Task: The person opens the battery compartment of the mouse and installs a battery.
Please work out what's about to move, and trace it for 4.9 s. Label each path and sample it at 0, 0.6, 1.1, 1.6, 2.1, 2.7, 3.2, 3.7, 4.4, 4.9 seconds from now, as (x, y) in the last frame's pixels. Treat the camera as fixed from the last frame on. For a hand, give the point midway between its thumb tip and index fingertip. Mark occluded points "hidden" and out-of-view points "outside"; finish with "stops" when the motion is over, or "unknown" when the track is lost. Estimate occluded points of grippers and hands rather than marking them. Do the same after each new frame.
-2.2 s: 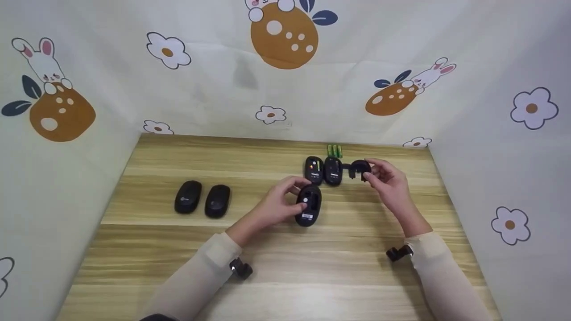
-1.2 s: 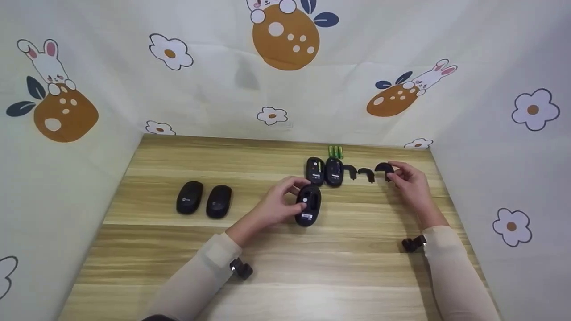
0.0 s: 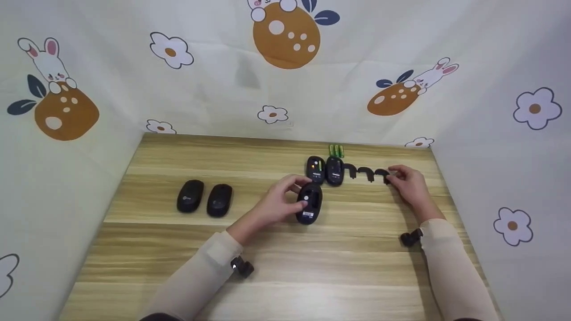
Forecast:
green AA battery: (342, 151) (342, 151) (342, 151) (342, 151) (341, 150) (342, 150) (347, 150) (351, 151) (344, 156) (335, 166)
right hand: (385, 175) (383, 168) (361, 153) (343, 150) (338, 151) (338, 153) (343, 153) (348, 150) (341, 154) (334, 165)

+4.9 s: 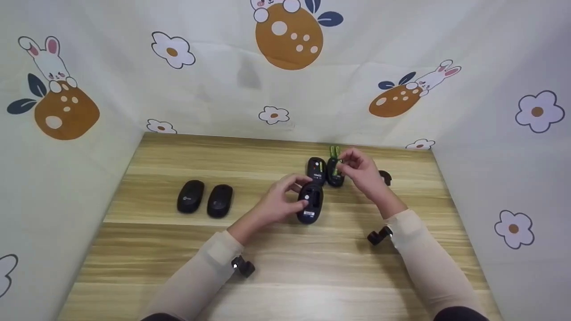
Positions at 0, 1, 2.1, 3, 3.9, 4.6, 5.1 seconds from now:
green AA battery: (336, 168) (319, 188) (317, 196) (318, 199) (318, 199) (315, 191) (312, 185)
right hand: (335, 166) (317, 186) (313, 191) (313, 190) (312, 190) (310, 201) (306, 195)

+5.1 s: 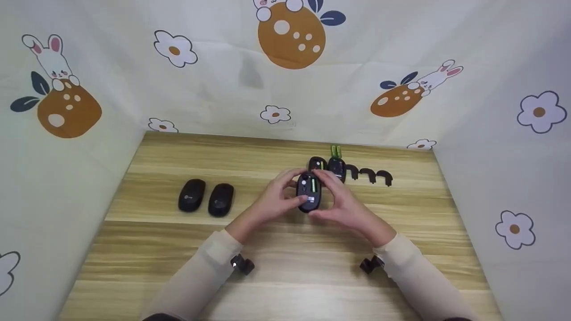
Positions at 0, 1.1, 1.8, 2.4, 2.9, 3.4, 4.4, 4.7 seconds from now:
black wireless mouse: (309, 192) (303, 181) (301, 172) stops
green AA battery: (313, 185) (307, 175) (305, 166) stops
left hand: (304, 186) (297, 184) (295, 174) (295, 170) (295, 172) (297, 174) (292, 173) (288, 173)
right hand: (307, 194) (302, 184) (300, 174) (296, 171) (294, 172) (293, 173) (297, 173) (297, 172)

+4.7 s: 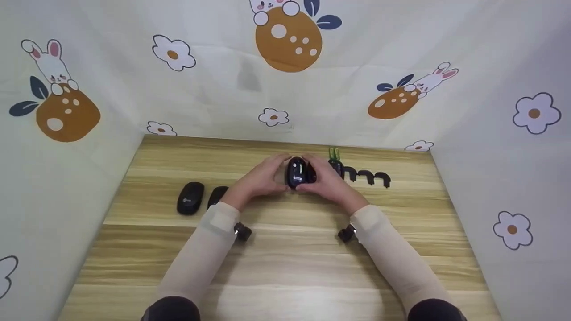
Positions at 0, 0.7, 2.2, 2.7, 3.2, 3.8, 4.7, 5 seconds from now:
black wireless mouse: (217, 195) (217, 195) (221, 200) (221, 201) (230, 199) (249, 199) (278, 200) (286, 201)
left hand: (286, 175) (261, 182) (217, 205) (218, 206) (225, 204) (241, 203) (270, 204) (278, 204)
right hand: (296, 174) (275, 190) (222, 204) (218, 206) (226, 204) (243, 204) (273, 204) (281, 204)

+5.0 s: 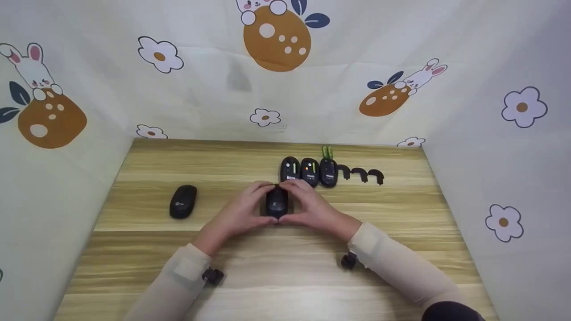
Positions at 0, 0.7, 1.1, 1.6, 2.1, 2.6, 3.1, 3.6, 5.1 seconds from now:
black wireless mouse: (277, 202) (290, 203) (294, 201) (294, 197) (296, 196) (297, 195) (297, 195) (298, 196) (296, 206)
left hand: (272, 205) (285, 206) (287, 204) (287, 202) (291, 200) stops
right hand: (276, 205) (289, 205) (293, 204) stops

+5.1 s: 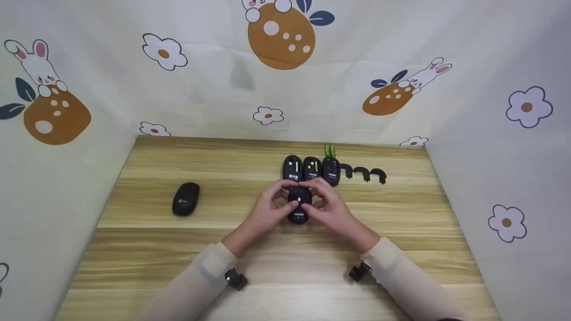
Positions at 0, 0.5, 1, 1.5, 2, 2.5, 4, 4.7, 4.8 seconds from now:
black battery cover: (301, 192) (301, 193) (301, 195) (301, 195) (300, 195) (302, 193) (342, 172) (373, 167) (377, 167)
right hand: (297, 198) (297, 199) (297, 200) (298, 200) (297, 199) (299, 197) (340, 177) (370, 169) (374, 169)

